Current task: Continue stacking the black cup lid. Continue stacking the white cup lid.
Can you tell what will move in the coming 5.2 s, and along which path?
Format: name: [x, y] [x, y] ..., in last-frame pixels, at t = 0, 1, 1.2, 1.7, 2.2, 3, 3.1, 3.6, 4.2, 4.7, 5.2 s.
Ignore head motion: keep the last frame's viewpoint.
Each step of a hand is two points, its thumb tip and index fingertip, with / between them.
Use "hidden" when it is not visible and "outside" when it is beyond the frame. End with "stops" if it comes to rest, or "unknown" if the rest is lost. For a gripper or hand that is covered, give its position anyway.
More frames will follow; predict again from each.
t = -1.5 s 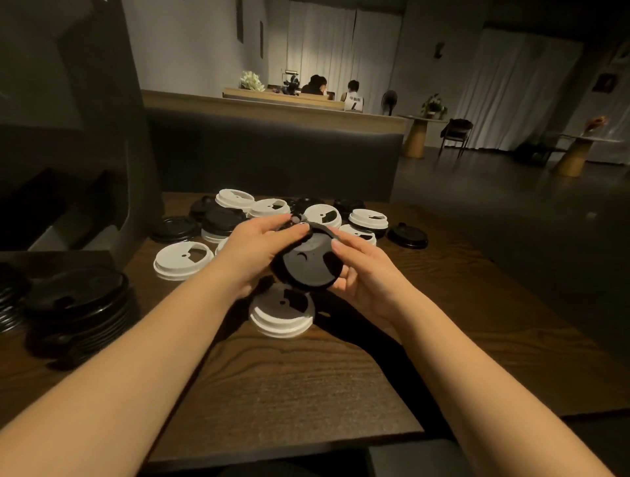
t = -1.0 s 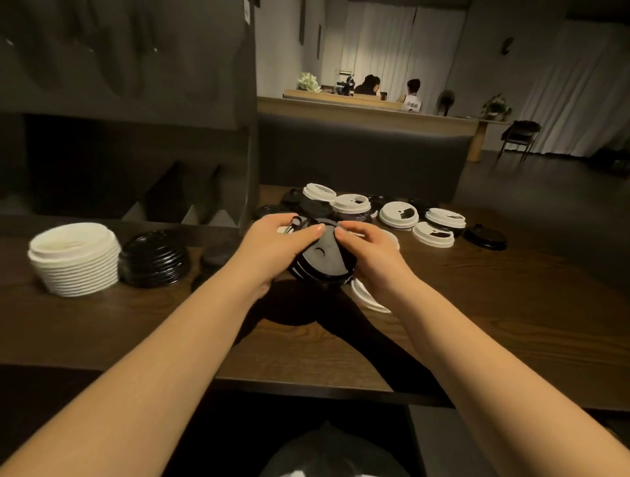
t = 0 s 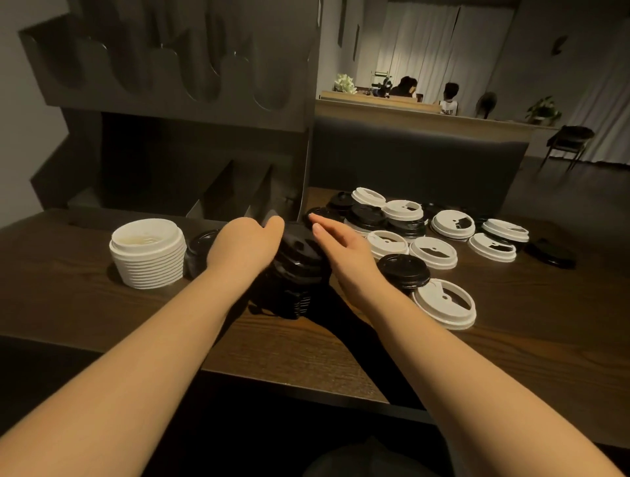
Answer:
white cup lid: [445, 303] [445, 303] [445, 303] [445, 303] [445, 303] [445, 303] [445, 303] [445, 303] [449, 277] [430, 254] [417, 238]
white cup lid: [433, 253] [433, 253] [433, 253] [433, 253] [433, 253] [433, 253] [433, 253] [433, 253] [433, 253] [450, 253] [444, 264]
left hand: [268, 218]/[261, 246] [262, 231]/[252, 255] [264, 231]/[253, 251] [282, 227]/[279, 220] [271, 221]/[305, 231] [353, 207]/[361, 200] [391, 225]/[392, 217] [416, 266]/[419, 248] [430, 229]/[435, 251] [424, 234]/[421, 229] [404, 223]/[403, 216]
right hand: [313, 225]/[307, 212] [310, 229]/[295, 228] [314, 232]/[301, 225] [321, 236]/[301, 244] [329, 231]/[293, 244] [400, 232]/[362, 234] [416, 241]/[389, 244] [464, 247]/[436, 257] [434, 296]/[449, 241] [462, 229]/[439, 239] [434, 272]/[448, 248]

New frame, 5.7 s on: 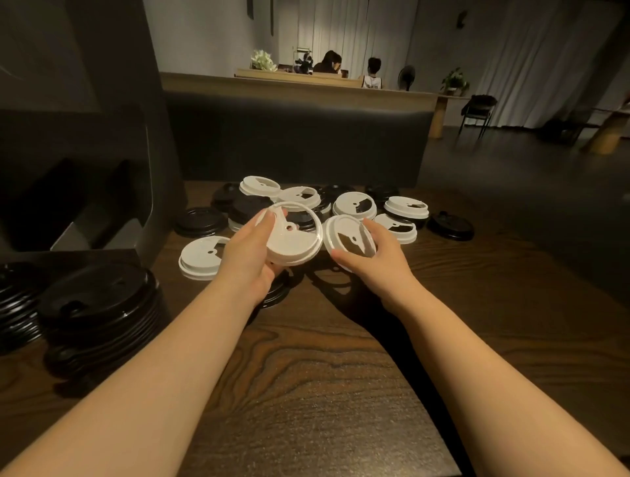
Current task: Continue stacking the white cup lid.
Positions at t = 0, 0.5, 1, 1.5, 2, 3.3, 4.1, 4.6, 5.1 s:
white cup lid: [292, 234] [303, 233] [311, 236] [322, 246] [315, 241] [338, 244] [330, 240] [312, 241] [323, 242]
white cup lid: [349, 241] [330, 241] [329, 257] [334, 251] [317, 239] [338, 243] [332, 239] [318, 241] [325, 242]
white cup lid: [205, 258] [205, 258] [205, 258] [205, 258] [205, 258] [264, 263] [275, 272] [296, 241] [310, 238]
left hand: [273, 212]/[276, 208] [303, 215]/[307, 201] [296, 203]/[311, 198] [322, 225]/[334, 208] [307, 221]/[299, 211] [273, 229]/[243, 235] [278, 243]/[269, 237] [283, 219]/[273, 201] [318, 231]/[300, 211]
right hand: [326, 248]/[356, 217] [303, 245]/[322, 221] [315, 227]/[329, 240] [356, 220]/[316, 254] [341, 225]/[327, 233] [354, 235]/[350, 214] [353, 234]/[339, 234] [333, 237]/[318, 238] [337, 235]/[325, 229]

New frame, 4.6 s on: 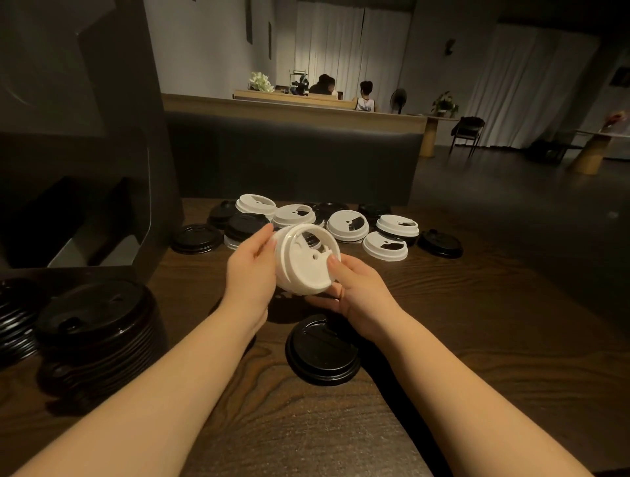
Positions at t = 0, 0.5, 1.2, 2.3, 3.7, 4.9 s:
white cup lid: [305, 259] [316, 260] [319, 258] [316, 278] [316, 262] outside
white cup lid: [311, 259] [318, 259] [319, 257] [324, 280] [316, 261] outside
white cup lid: [290, 259] [303, 256] [318, 260] [308, 276] [317, 265] outside
left hand: [278, 237]/[268, 219] [311, 249]/[294, 229] [311, 252]/[313, 246] [291, 231]/[329, 252] [310, 257]/[305, 249] outside
right hand: [326, 255]/[312, 255] [329, 253]/[318, 247] [332, 250]/[324, 237] [331, 259]/[324, 249] [328, 260]/[332, 234] [11, 215]/[62, 201]

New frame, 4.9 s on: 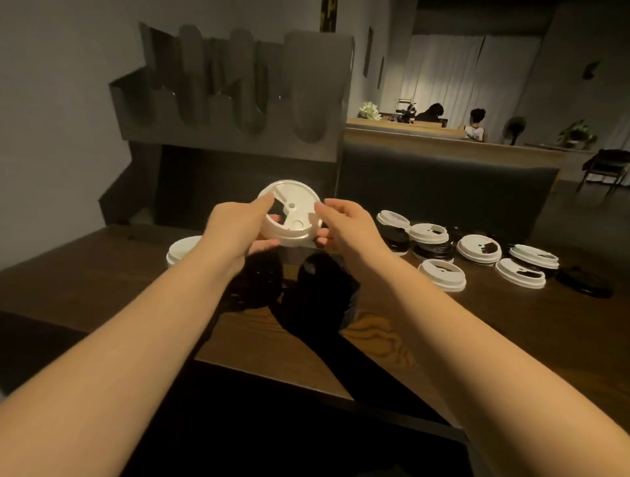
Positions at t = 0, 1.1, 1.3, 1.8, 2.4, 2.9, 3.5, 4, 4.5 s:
white cup lid: [290, 214] [193, 248] [195, 249] hidden hidden hidden hidden hidden hidden
white cup lid: [290, 210] [189, 240] [191, 240] [194, 241] [194, 241] hidden hidden hidden hidden
white cup lid: [290, 218] [193, 254] [195, 254] hidden hidden hidden hidden hidden hidden
black cup lid: [471, 341] [471, 341] [471, 341] [471, 341] [471, 341] [471, 341] [498, 296] [545, 280] [522, 269]
white cup lid: [520, 272] [520, 272] [520, 272] [520, 272] [520, 272] [520, 272] [520, 272] [520, 272] [504, 273]
left hand: [274, 197]/[269, 207] [177, 231]/[180, 220] [174, 234]/[187, 227] [167, 212]/[176, 207] [340, 203]/[335, 191] [469, 273]/[458, 271] [510, 329]/[478, 252] [521, 282]/[521, 269] [490, 264]/[485, 260]
right hand: [312, 206]/[319, 202] [203, 230]/[204, 230] [207, 230]/[209, 232] [213, 219]/[212, 217] [349, 222]/[348, 208] [485, 252]/[460, 265] [502, 282]/[485, 283] [547, 277]/[532, 279] [541, 265]/[524, 273]

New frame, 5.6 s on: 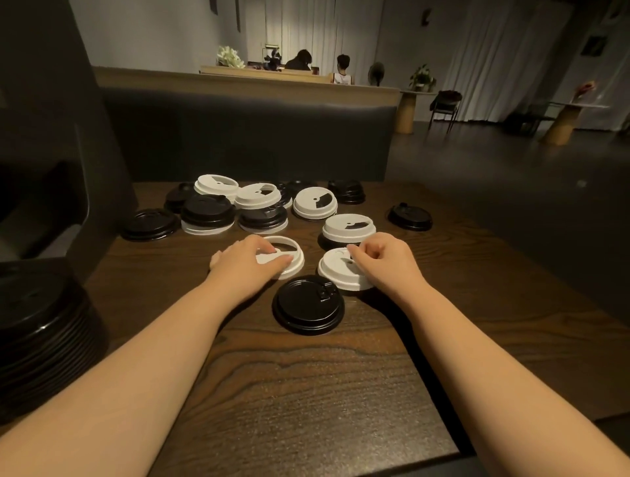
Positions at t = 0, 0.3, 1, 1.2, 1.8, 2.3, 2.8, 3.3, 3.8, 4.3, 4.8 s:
white cup lid: [279, 257] [282, 250] [278, 251] [281, 248] [309, 251] [323, 262] [308, 253] [289, 247] [284, 242] [287, 246] [295, 273]
white cup lid: [345, 269] [338, 271] [344, 255] [343, 251] [324, 257] [326, 261] [309, 252] [291, 245] [286, 240] [289, 244] [299, 271]
white cup lid: [348, 227] [348, 227] [348, 227] [348, 227] [348, 227] [348, 227] [348, 227] [348, 227] [338, 249] [346, 227] [308, 264]
left hand: [291, 253]/[273, 249] [298, 265]/[263, 215] [283, 240]/[280, 232] [272, 226]/[273, 229] [281, 212]/[308, 229] [328, 250]/[324, 244] [306, 238]/[305, 228] [289, 239]/[291, 236] [284, 237]/[280, 233] [274, 220]/[277, 232] [267, 204]/[306, 243]
right hand: [350, 246]/[369, 267] [352, 237]/[347, 248] [332, 274]/[352, 216] [347, 249]/[347, 223] [337, 232]/[328, 225] [337, 234]/[333, 232] [324, 247]/[319, 237] [336, 237]/[339, 224] [324, 268]/[350, 258] [329, 248]/[353, 225] [307, 299]/[311, 220]

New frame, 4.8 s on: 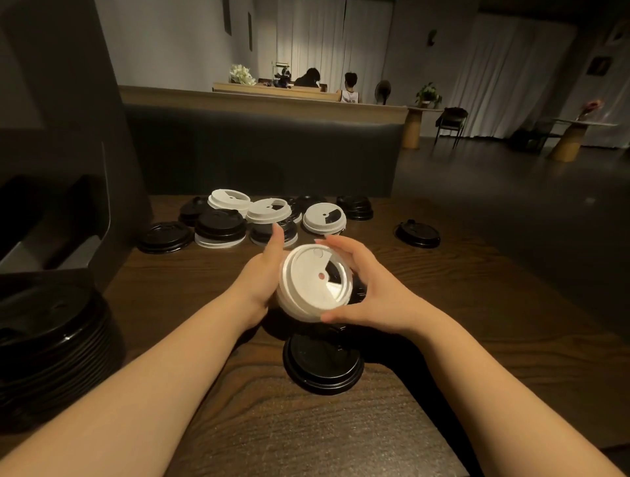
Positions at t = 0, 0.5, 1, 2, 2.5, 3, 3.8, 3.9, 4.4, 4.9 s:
white cup lid: [306, 289] [309, 296] [316, 281] [321, 269] [322, 276] [331, 275] [319, 260] [321, 261] [311, 252] [136, 220]
white cup lid: [308, 286] [309, 286] [316, 276] [322, 268] [322, 275] [331, 274] [319, 259] [321, 260] [311, 251] [135, 219]
white cup lid: [318, 279] [311, 263] [317, 265] [324, 265] [323, 274] [331, 272] [320, 257] [322, 260] [309, 251] [88, 223]
left hand: [281, 221]/[317, 260] [305, 241]/[315, 248] [308, 243]/[313, 245] [310, 243]/[314, 262] [302, 262]/[313, 274] [315, 274]/[326, 263] [311, 238]/[319, 250] [321, 254]/[322, 254] [310, 252]/[302, 237] [123, 211]/[125, 199]
right hand: [318, 315]/[323, 238] [326, 285]/[322, 236] [339, 265]/[323, 234] [332, 265]/[334, 228] [333, 258]/[315, 249] [359, 235]/[331, 225] [328, 247]/[328, 231] [329, 258]/[325, 237] [322, 263]/[319, 229] [152, 228]/[152, 184]

